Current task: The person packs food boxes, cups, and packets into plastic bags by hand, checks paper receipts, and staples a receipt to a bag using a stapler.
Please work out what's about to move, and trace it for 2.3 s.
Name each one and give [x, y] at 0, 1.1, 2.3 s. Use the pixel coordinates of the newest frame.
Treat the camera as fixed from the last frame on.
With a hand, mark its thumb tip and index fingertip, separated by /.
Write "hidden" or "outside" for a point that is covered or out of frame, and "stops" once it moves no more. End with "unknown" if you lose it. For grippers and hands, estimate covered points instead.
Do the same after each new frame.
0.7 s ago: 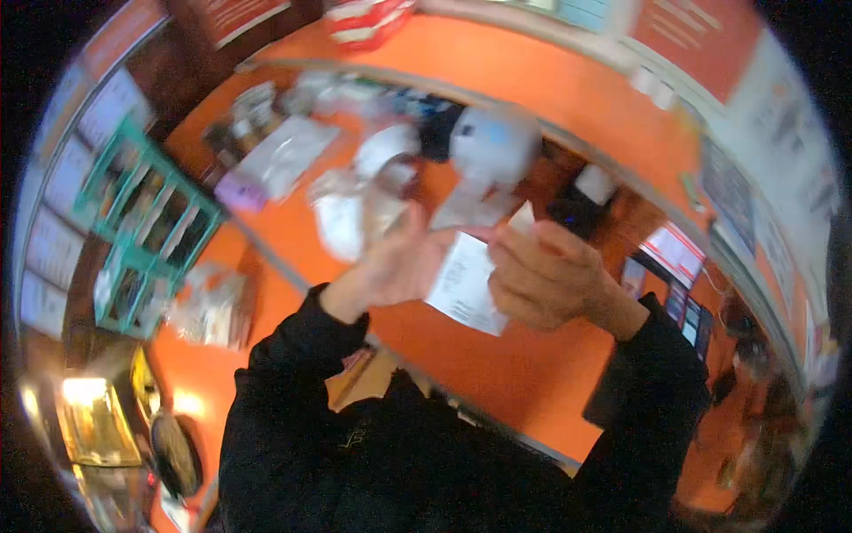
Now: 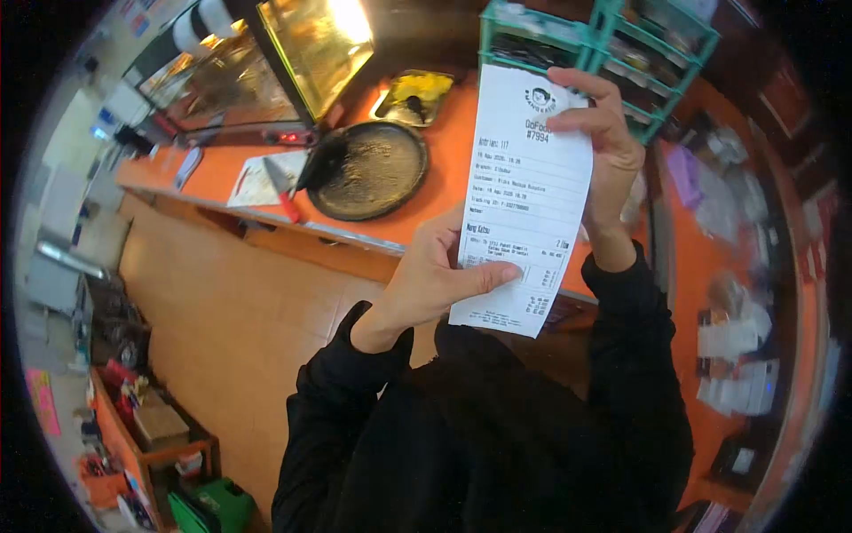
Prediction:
left hand: [427, 240]/[434, 191] [494, 290]/[509, 231] [187, 338]/[177, 327]
right hand: [443, 121]/[445, 108] [612, 163]/[605, 127] [486, 208]/[497, 197]

